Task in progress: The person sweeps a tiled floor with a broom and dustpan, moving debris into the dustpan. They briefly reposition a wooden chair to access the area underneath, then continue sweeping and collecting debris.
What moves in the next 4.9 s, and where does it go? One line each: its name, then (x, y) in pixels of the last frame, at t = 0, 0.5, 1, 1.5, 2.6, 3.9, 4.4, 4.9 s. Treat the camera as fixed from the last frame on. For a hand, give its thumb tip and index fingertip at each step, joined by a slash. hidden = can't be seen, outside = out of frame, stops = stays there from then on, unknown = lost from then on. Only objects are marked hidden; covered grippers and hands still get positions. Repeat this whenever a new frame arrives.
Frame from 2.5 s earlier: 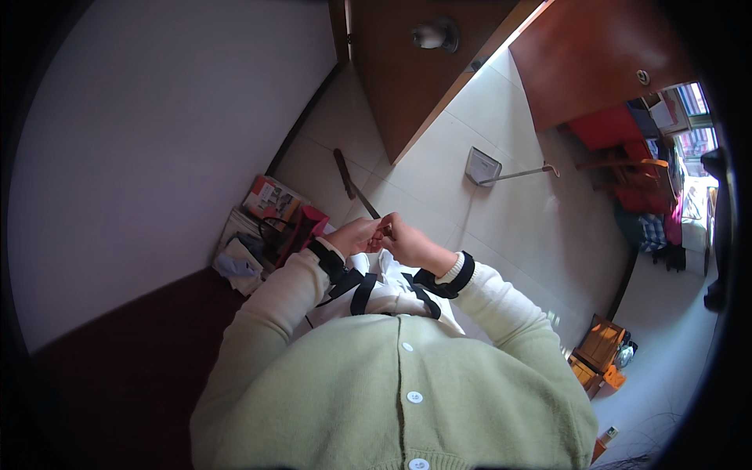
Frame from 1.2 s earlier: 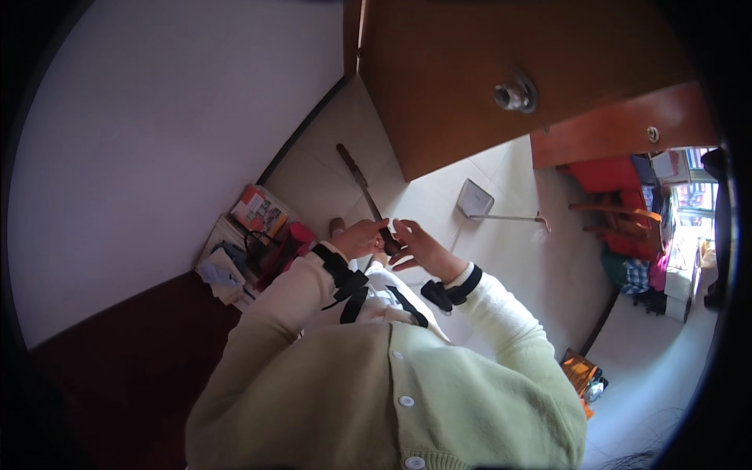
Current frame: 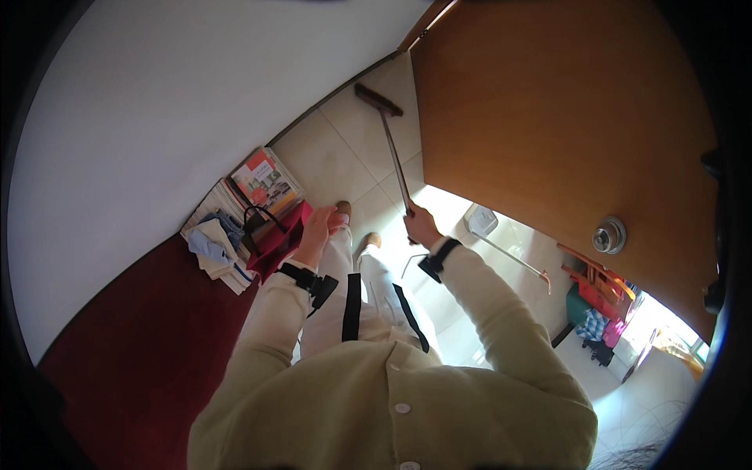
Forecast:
long-handled broom: (394, 156) (394, 163) (416, 204) (374, 187) (387, 266) (412, 243) (400, 237) (419, 204)
left hand: (329, 208)/(336, 210) (331, 230)/(340, 231) (349, 268)/(357, 266) (337, 293)/(346, 289) (411, 285)/(414, 292) (424, 270)/(425, 278) (403, 270)/(402, 280) (410, 237)/(406, 245)
right hand: (405, 216)/(405, 202) (443, 218)/(441, 204) (472, 248)/(465, 236) (434, 224)/(429, 214) (434, 328)/(428, 307) (440, 304)/(435, 294) (416, 303)/(415, 294) (419, 268)/(417, 257)

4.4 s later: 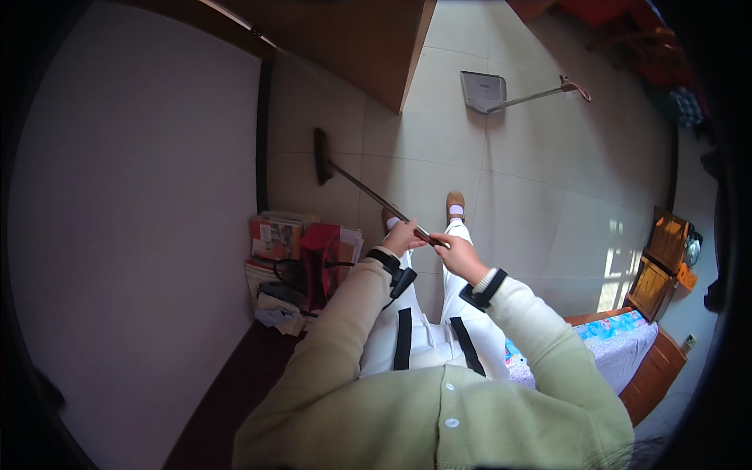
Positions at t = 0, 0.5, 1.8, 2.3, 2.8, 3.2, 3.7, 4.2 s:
long-handled broom: (370, 194) (335, 156) (464, 209) (506, 227) (503, 227) (477, 233) (453, 231) (429, 221)
light brown wooden door: (353, 41) (353, 41) (353, 41) (353, 41) outside (182, 45) (165, 123) (141, 155)
left hand: (414, 218)/(422, 228) (369, 188)/(375, 197) (481, 237)/(472, 232) (428, 42)/(425, 26) (390, 72)/(381, 57) (354, 154)/(341, 158) (223, 188)/(197, 197) (169, 221)/(159, 232)
right hand: (436, 247)/(432, 237) (388, 213)/(382, 204) (503, 292)/(499, 278) (528, 297)/(520, 279) (528, 288)/(518, 272) (522, 281)/(512, 264) (515, 270)/(505, 252) (494, 261)/(488, 241)

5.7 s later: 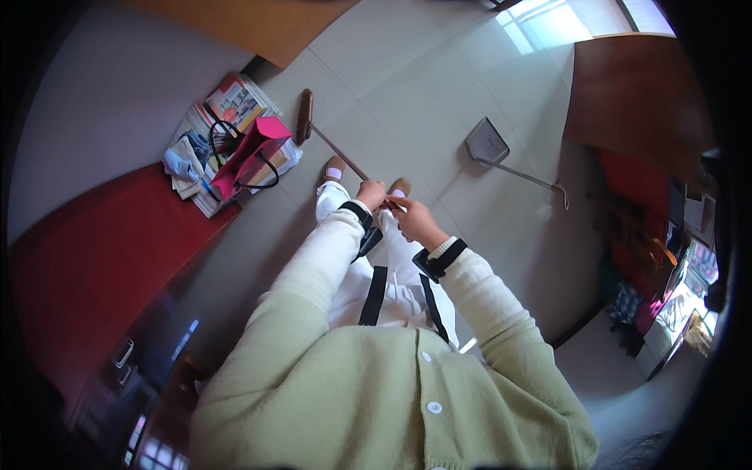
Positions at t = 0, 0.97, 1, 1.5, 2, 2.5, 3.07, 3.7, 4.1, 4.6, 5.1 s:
long-handled broom: (343, 157) (296, 277) (291, 279) (283, 264) (352, 251) (357, 256) (438, 223) (511, 193) (613, 188) (602, 157) (572, 120)
left hand: (386, 185)/(385, 199) (351, 270)/(359, 277) (339, 270)/(346, 277) (324, 255)/(333, 265) (405, 273)/(412, 283) (399, 265)/(407, 273) (464, 243)/(470, 256) (519, 217)/(517, 232) (559, 185)/(546, 176) (529, 179)/(518, 172) (512, 221)/(506, 222)
right hand: (395, 210)/(390, 200) (363, 306)/(356, 295) (351, 306)/(344, 296) (331, 284)/(325, 276) (412, 317)/(410, 301) (411, 296)/(404, 283) (483, 282)/(474, 264) (538, 280)/(531, 249) (605, 256)/(604, 229) (604, 201)/(600, 193) (577, 154)/(573, 152)

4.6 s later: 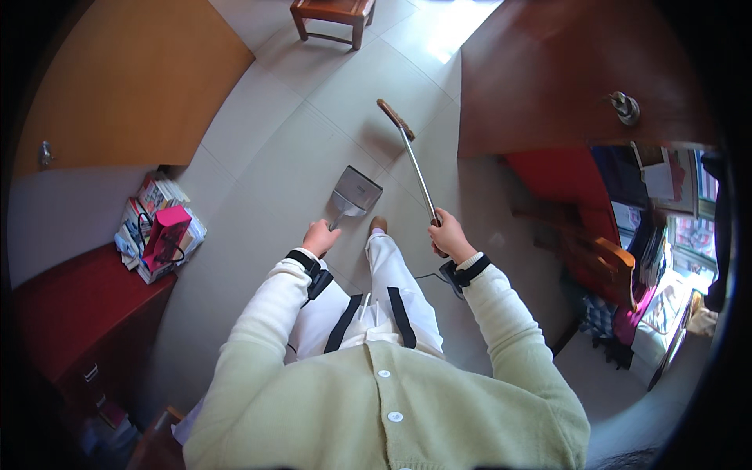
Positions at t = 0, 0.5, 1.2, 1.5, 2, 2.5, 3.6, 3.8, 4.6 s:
long-handled broom: (417, 170) (382, 143) (307, 247) (286, 209) (269, 273) (235, 248) (281, 261) (299, 278) (489, 307)
gray long-handled dustpan: (355, 193) (340, 201) (284, 247) (271, 263) (270, 280) (269, 285) (270, 288) (273, 288) hidden
left hand: (333, 227)/(325, 222) (311, 274)/(312, 276) (260, 327)/(261, 325) (257, 340)/(258, 341) (259, 347)/(260, 346) (261, 349)/(263, 349) (254, 356)/(253, 357) (251, 353)/(250, 355) (375, 290)/(370, 275)
right hand: (433, 226)/(432, 216) (396, 180)/(397, 178) (349, 286)/(348, 270) (314, 240)/(312, 236) (311, 295)/(307, 284) (272, 267)/(269, 258) (326, 290)/(320, 280) (344, 305)/(339, 293) (480, 343)/(477, 342)

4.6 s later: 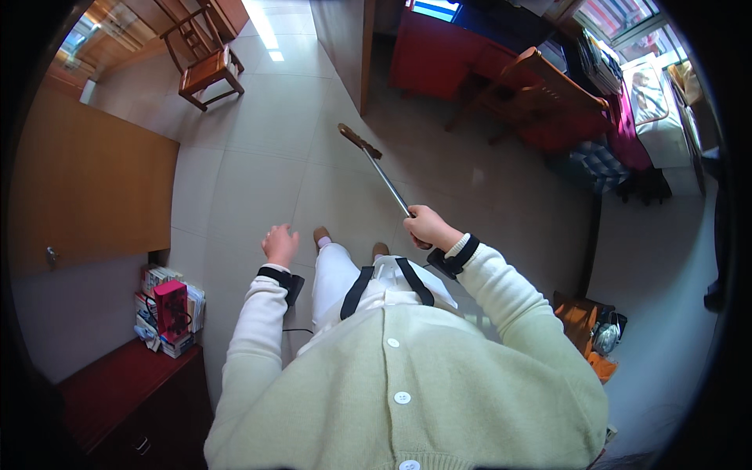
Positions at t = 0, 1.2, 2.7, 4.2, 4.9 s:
long-handled broom: (385, 180) (409, 90) (348, 36) (382, 42) (377, 89)
reddish-brown wooden door: (343, 47) outside outside outside outside
left hand: (295, 235)/(287, 226) (374, 15)/(345, 4) (250, 48)/(241, 47) (269, 56)/(246, 50) (276, 55)/(252, 49)
right hand: (410, 222)/(408, 225) (422, 121)/(419, 120) (348, 53)/(349, 55) (376, 64)/(378, 67) (392, 117)/(394, 114)

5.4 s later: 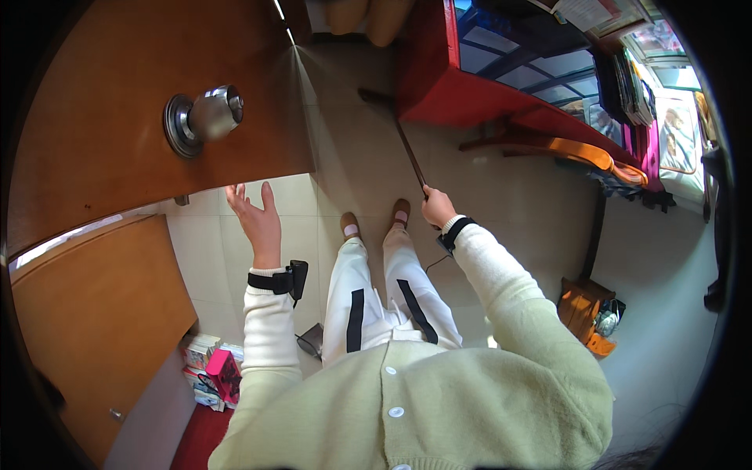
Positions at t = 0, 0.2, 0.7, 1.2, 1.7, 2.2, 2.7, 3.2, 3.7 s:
long-handled broom: (408, 150) (405, 178) (387, 146) (381, 146) (416, 252) (431, 263) (449, 285) (448, 285) (480, 296)
reddish-brown wooden door: (165, 106) (161, 113) (179, 103) (183, 105) (189, 102) (213, 119) (290, 160) (277, 159) (262, 164)
left hand: (267, 185)/(231, 180) (271, 179)/(239, 175) (271, 175)/(246, 171) (271, 174)/(247, 170) (291, 167)/(269, 157) (305, 157)/(291, 138) (316, 142)/(281, 116) (317, 148)/(279, 119) (460, 297)/(477, 288)
right hand: (426, 201)/(426, 188) (433, 237)/(430, 223) (418, 200)/(417, 186) (417, 190)/(411, 182) (458, 299)/(452, 288) (440, 332)/(444, 308) (439, 315)/(439, 313) (451, 310)/(449, 302) (485, 305)/(477, 309)

